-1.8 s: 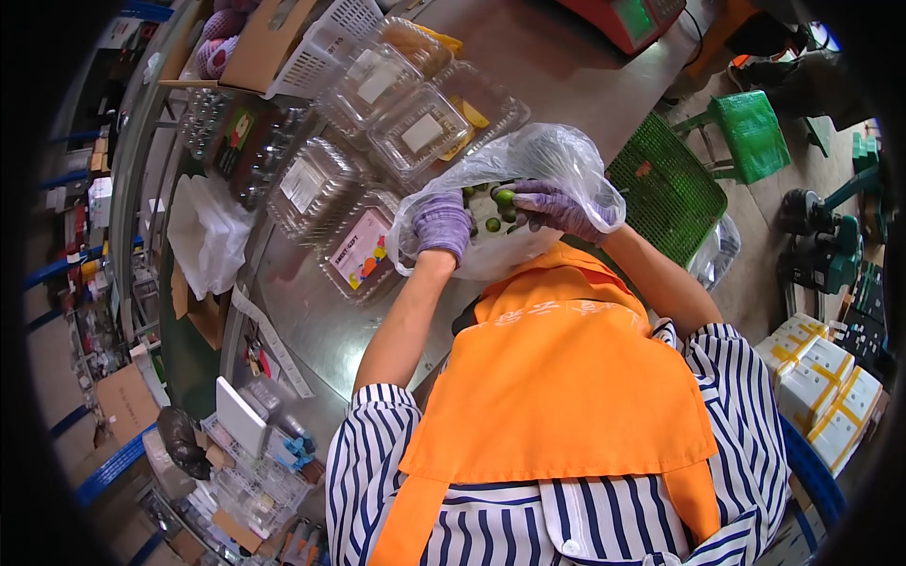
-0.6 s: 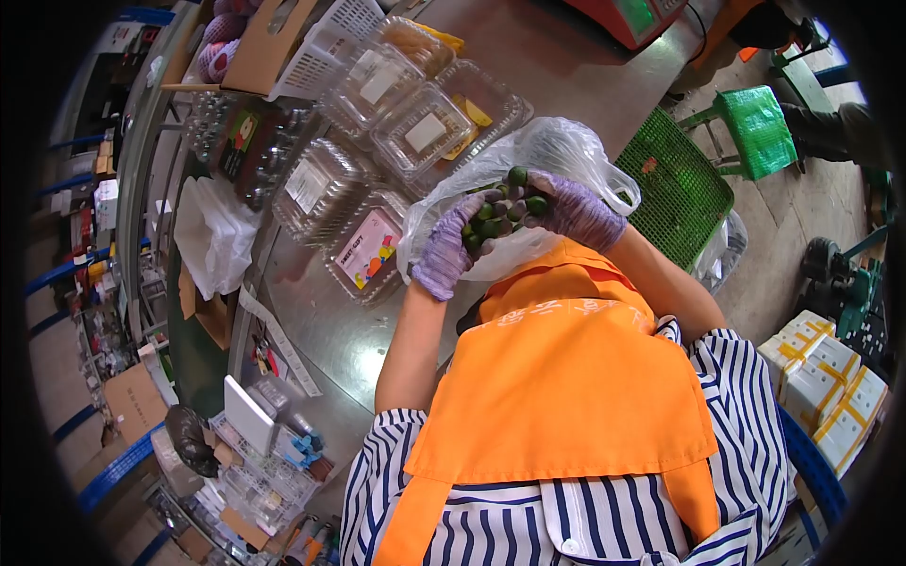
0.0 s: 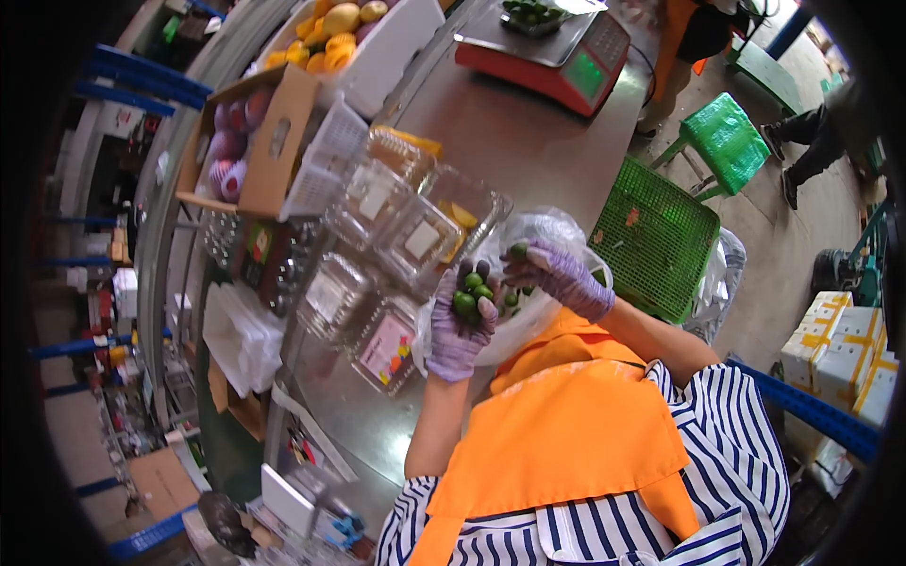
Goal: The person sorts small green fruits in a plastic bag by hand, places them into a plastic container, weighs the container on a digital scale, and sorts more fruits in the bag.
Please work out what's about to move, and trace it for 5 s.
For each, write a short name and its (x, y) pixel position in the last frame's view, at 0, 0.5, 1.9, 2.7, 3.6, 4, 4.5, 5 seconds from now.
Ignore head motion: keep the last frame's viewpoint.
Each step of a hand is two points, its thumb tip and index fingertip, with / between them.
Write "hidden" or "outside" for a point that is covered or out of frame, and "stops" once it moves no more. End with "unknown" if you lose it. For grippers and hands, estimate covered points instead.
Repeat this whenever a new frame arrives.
handful of small green fruits: (471, 290) (463, 159) (419, 208) (451, 275) (419, 294) (414, 295) (411, 292) (411, 288)
a few small green fruits: (518, 252) (541, 257) (481, 170) (478, 65) hidden hidden hidden hidden
left hand: (446, 276)/(463, 264) (445, 136)/(466, 121) (431, 177)/(422, 172) (424, 243)/(447, 226) (393, 285)/(399, 272) (390, 281)/(393, 272) (385, 276)/(387, 268) (385, 272)/(387, 263)
right hand: (533, 252)/(511, 250) (563, 262)/(531, 258) (483, 142)/(468, 142) (472, 43)/(461, 45) (439, 226)/(440, 208) (437, 219)/(440, 209) (426, 219)/(430, 207) (435, 220)/(434, 201)

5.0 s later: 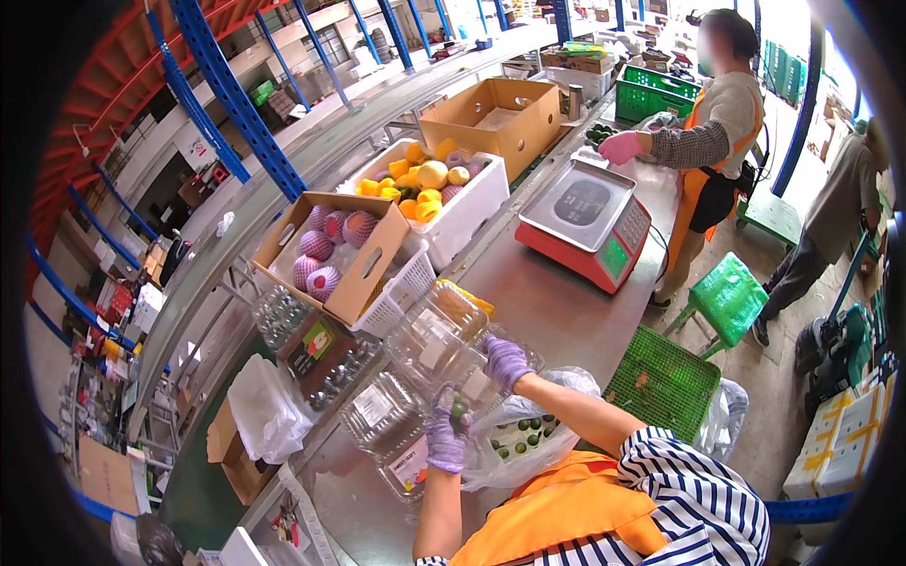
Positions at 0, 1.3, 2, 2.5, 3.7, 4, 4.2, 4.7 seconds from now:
clear clamshell container with white label: (473, 379) (573, 320) (562, 325) stops
handful of small green fruits: (459, 412) (567, 335) stops
left hand: (446, 393)/(447, 387) (538, 464)/(538, 449) (527, 436)/(523, 423) (505, 401)/(510, 389) (503, 419)/(502, 405) (501, 421)/(499, 406) (501, 424)/(498, 410) (511, 424)/(510, 409)
right hand: (485, 365)/(486, 350) (602, 327)/(608, 321) (565, 390)/(558, 377) (544, 402)/(536, 400) (520, 412)/(519, 402) (526, 436)/(519, 421) (523, 432)/(512, 417) (545, 393)/(541, 385)

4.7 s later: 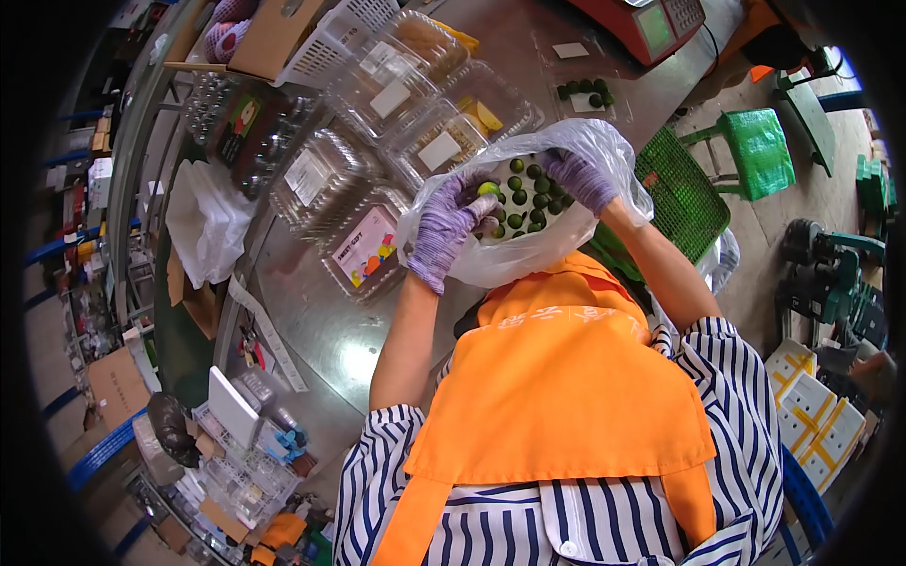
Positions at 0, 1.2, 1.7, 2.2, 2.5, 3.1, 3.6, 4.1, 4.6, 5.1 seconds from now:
handful of small green fruits: (483, 194) (474, 193) (477, 181) (456, 174) (466, 206) (475, 191) (466, 194) stops
left hand: (493, 203)/(492, 178) (487, 195)/(484, 173) (486, 183)/(488, 176) (438, 162)/(459, 158) (465, 175)/(467, 181) (503, 190)/(492, 168) (485, 193)/(477, 170) (487, 187)/(479, 167) (480, 188)/(474, 168) (482, 194)/(474, 174)
right hand: (544, 164)/(540, 150) (537, 178)/(525, 163) (555, 135)/(556, 136) (549, 163)/(537, 146) (518, 175)/(510, 157) (520, 167)/(502, 166) (548, 155)/(554, 148) (539, 170)/(534, 158) (528, 169)/(525, 156) (508, 190)/(505, 183)

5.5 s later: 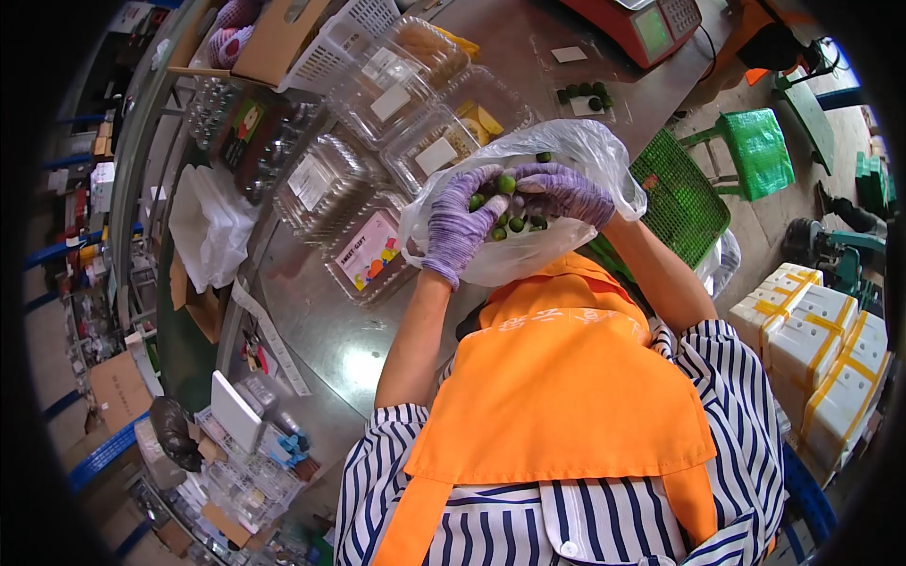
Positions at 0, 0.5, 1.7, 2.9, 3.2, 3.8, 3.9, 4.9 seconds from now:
left hand: (503, 201)/(497, 175) (494, 201)/(486, 185) (510, 202)/(504, 170) (492, 179)/(492, 172) (474, 167)/(444, 136) (489, 177)/(493, 170) stops
right hand: (525, 183)/(505, 180) (539, 159)/(535, 157) (533, 185)/(523, 185) (533, 205)/(525, 190) (574, 133)/(572, 122) (558, 150)/(554, 143) (549, 158)/(543, 150) (551, 157)/(550, 141)

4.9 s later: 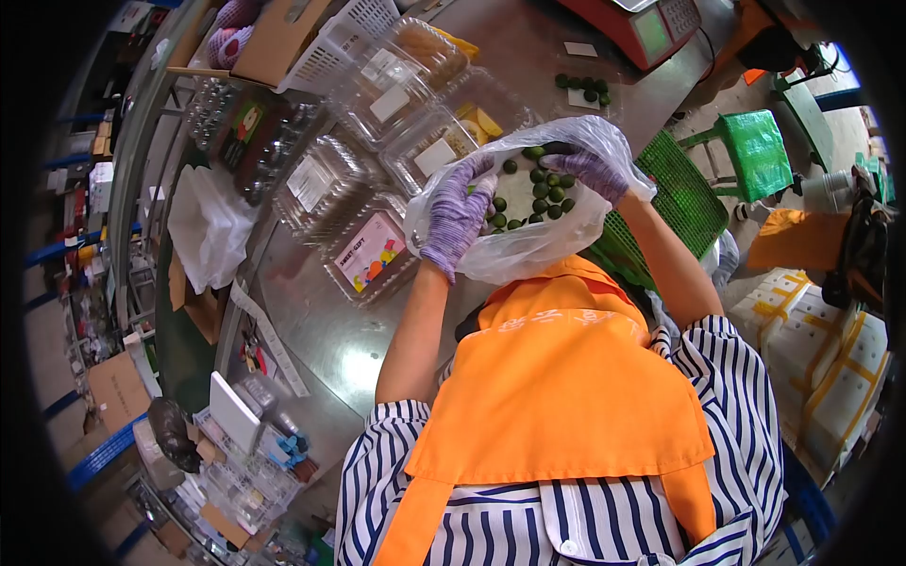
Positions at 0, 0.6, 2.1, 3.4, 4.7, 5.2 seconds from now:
handful of small green fruits: (474, 188) (497, 183) (504, 194) (487, 216) (506, 196) (496, 194)
left hand: (494, 181)/(494, 166) (516, 187)/(515, 170) (514, 198)/(518, 183) (487, 185)/(496, 197) (531, 202)/(526, 176) (519, 192)/(514, 180)
right hand: (550, 159)/(549, 143) (558, 151)/(551, 156) (544, 185)/(530, 167) (549, 182)/(534, 178) (558, 175)/(539, 181) (580, 154)/(579, 145)

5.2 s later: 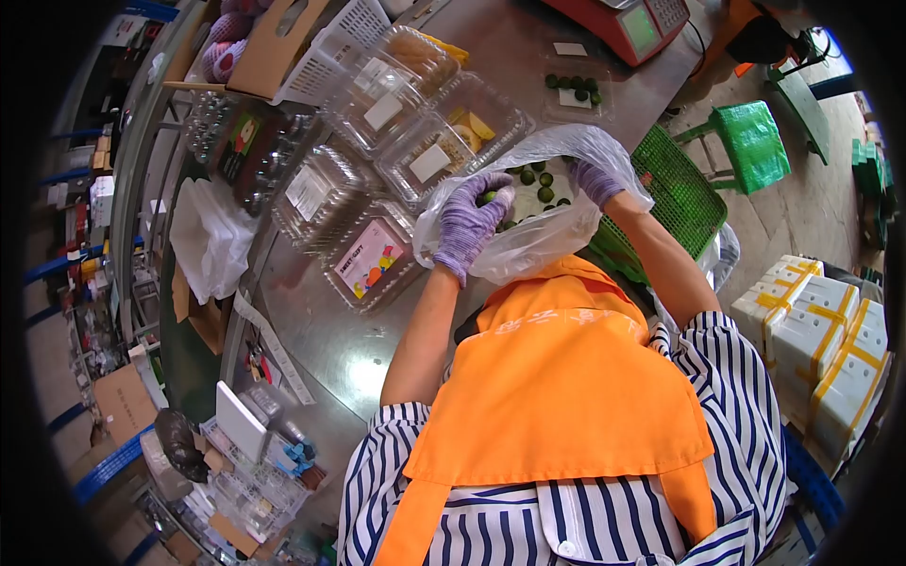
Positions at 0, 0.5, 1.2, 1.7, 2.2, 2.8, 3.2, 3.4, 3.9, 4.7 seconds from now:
handful of small green fruits: (490, 197) (500, 196) (504, 258) (495, 252) (496, 223) (477, 210) (486, 223) (495, 226) (496, 219) (489, 235)
left hand: (512, 194)/(507, 182) (522, 198)/(517, 177) (513, 272)/(509, 263) (509, 263)/(498, 254) (518, 224)/(517, 218) (498, 202)/(499, 201) (505, 219)/(500, 213) (505, 229)/(502, 216) (511, 222)/(509, 214) (501, 203)/(511, 211)
right hand: (573, 153)/(571, 144) (552, 171)/(533, 169) (574, 233)/(582, 229) (561, 214)/(559, 200) (558, 212)/(543, 197) (559, 207)/(554, 197) (546, 212)/(540, 194) (540, 232)/(526, 220) (538, 223)/(533, 206) (541, 205)/(528, 195)

